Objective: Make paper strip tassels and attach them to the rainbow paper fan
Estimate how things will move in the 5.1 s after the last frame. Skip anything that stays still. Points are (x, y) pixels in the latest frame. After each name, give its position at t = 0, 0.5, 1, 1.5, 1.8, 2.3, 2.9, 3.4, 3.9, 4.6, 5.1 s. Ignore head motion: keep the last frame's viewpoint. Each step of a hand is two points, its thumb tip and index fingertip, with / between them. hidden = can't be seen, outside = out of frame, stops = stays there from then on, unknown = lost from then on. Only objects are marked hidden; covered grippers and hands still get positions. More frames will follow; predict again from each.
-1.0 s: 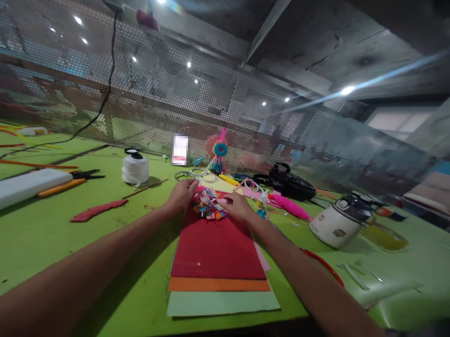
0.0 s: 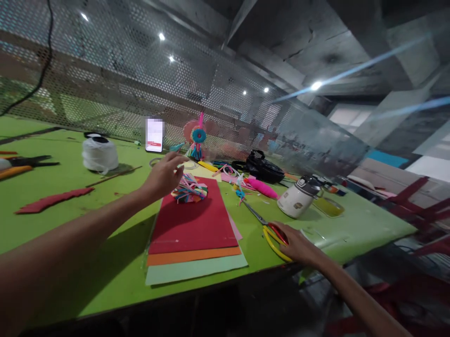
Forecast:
bunch of colorful paper strips: (189, 189) (189, 189) (189, 189) (185, 187) (186, 189) (189, 198) (199, 204) (179, 213) (170, 219) (156, 228) (156, 228)
rainbow paper fan: (197, 195) (197, 195) (197, 195) (197, 195) (197, 195) (197, 195) (197, 195) (188, 191) (190, 191) (190, 192) (192, 195)
scissors with red and yellow handles: (270, 229) (276, 220) (266, 208) (253, 192) stops
left hand: (182, 167)/(190, 160) (230, 261)/(241, 237) (228, 289)/(243, 249) (222, 260)/(235, 252) (227, 248)/(234, 240) (181, 173)/(179, 173) (195, 203)/(197, 195) (168, 204)/(182, 201) unknown
right hand: (283, 245)/(269, 224) (282, 227)/(279, 218) (266, 210)/(265, 207) (190, 197)/(191, 175) (196, 191)/(190, 174) (199, 195)/(188, 186) (219, 190)/(207, 185) (198, 186)/(200, 187) (205, 191)/(212, 196) (199, 178)/(200, 179) (199, 170)/(199, 168)

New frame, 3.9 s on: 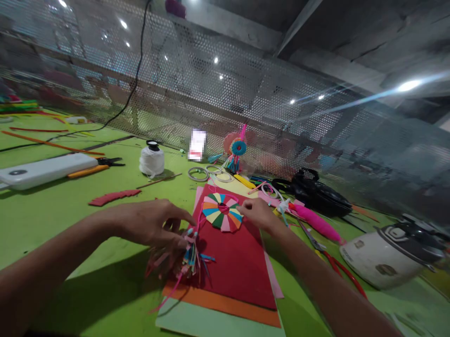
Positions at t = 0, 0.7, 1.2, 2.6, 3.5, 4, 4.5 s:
bunch of colorful paper strips: (197, 242) (182, 249) stops
rainbow paper fan: (222, 212) (222, 213) (224, 216) (216, 222) (215, 219) stops
metal rings: (198, 174) (198, 174) (198, 174) (193, 173) (203, 168) (212, 171) (212, 171)
right hand: (239, 213)/(246, 221) (233, 194)/(235, 196) (235, 187)/(235, 184) (191, 179)/(195, 178) (197, 168)/(199, 166) (225, 176)/(219, 168) (347, 335)/(333, 313)

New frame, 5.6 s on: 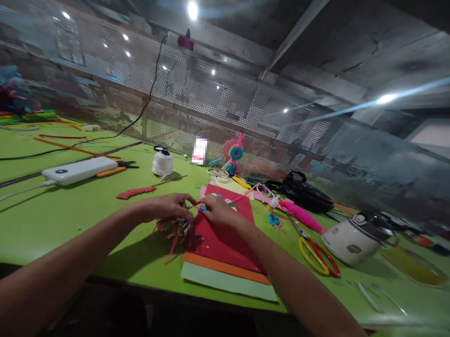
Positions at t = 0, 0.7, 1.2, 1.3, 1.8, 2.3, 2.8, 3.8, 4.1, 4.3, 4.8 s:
bunch of colorful paper strips: (176, 230) (167, 223) (158, 220) (156, 218) (161, 205) (161, 205) (161, 205) (151, 226) (150, 225) (152, 223) (159, 218)
rainbow paper fan: (224, 203) (224, 203) (224, 203) (224, 203) (226, 209) (226, 209) (222, 208) (211, 202) stops
left hand: (192, 217)/(197, 207) (192, 205)/(193, 199) (174, 210)/(188, 199) (175, 208)/(188, 196) (233, 222)/(233, 193) (230, 220)/(229, 195) (224, 205)/(223, 190) (188, 215)/(185, 212) (187, 217)/(192, 203) (183, 211)/(189, 199) (169, 197)/(172, 198)
right hand: (203, 211)/(196, 205) (200, 231)/(184, 225) (239, 203)/(236, 203) (240, 199)/(238, 200) (243, 199)/(241, 201) (250, 201)/(249, 203) (253, 199)/(246, 198) (230, 200)/(228, 200) (237, 197)/(235, 196) (236, 201)/(234, 200) (236, 192)/(239, 192)

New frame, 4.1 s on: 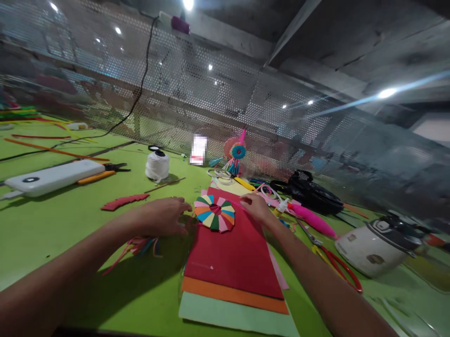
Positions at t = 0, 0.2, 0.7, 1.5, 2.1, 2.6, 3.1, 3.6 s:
bunch of colorful paper strips: (141, 245) (143, 242) (153, 234) (155, 238) (183, 270) (180, 266) stops
left hand: (186, 231)/(192, 212) (182, 223)/(188, 207) (165, 206)/(168, 207) (170, 216)/(176, 219) (180, 208)/(181, 208) (183, 207)/(185, 207) (190, 216)/(186, 211) (184, 231)/(186, 218)
right hand: (242, 202)/(239, 200) (241, 207)/(238, 205) (240, 196)/(244, 197) (185, 226)/(180, 227) (194, 237)/(184, 247) (201, 246)/(178, 262) (222, 209)/(214, 209) (235, 205)/(234, 204)

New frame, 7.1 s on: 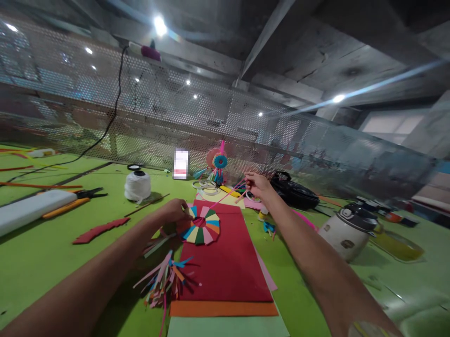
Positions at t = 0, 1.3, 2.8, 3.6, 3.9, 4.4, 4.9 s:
bunch of colorful paper strips: (166, 277) (166, 277) (161, 256) (205, 231) (208, 225) (214, 223) (208, 220)
rainbow paper fan: (202, 226) (201, 229) hidden (206, 246) stops
pink string: (231, 194) (227, 207) hidden (234, 240) stops
left hand: (191, 219)/(185, 211) (186, 208)/(187, 204) (155, 271)/(155, 261) (200, 212)/(196, 217) (203, 232)/(203, 217) (208, 231)/(209, 214) (194, 214)/(195, 206)
right hand: (243, 174)/(241, 176) (246, 190)/(242, 190) unknown

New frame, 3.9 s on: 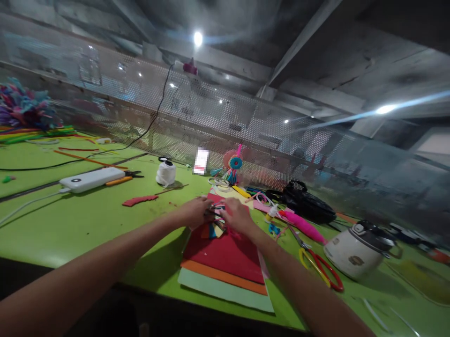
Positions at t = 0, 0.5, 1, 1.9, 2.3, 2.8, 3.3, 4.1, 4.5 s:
left hand: (213, 217)/(215, 206) (216, 218)/(220, 205) (207, 202)/(209, 197) (204, 203)/(209, 196) (212, 213)/(215, 201) (207, 216)/(214, 207) unknown
right hand: (221, 211)/(218, 205) (225, 222)/(227, 209) (241, 203)/(240, 204) (246, 201)/(240, 200) (227, 200)/(224, 200) (227, 216)/(227, 217) (225, 215)/(225, 219) (227, 204)/(223, 205) (255, 216)/(252, 220)

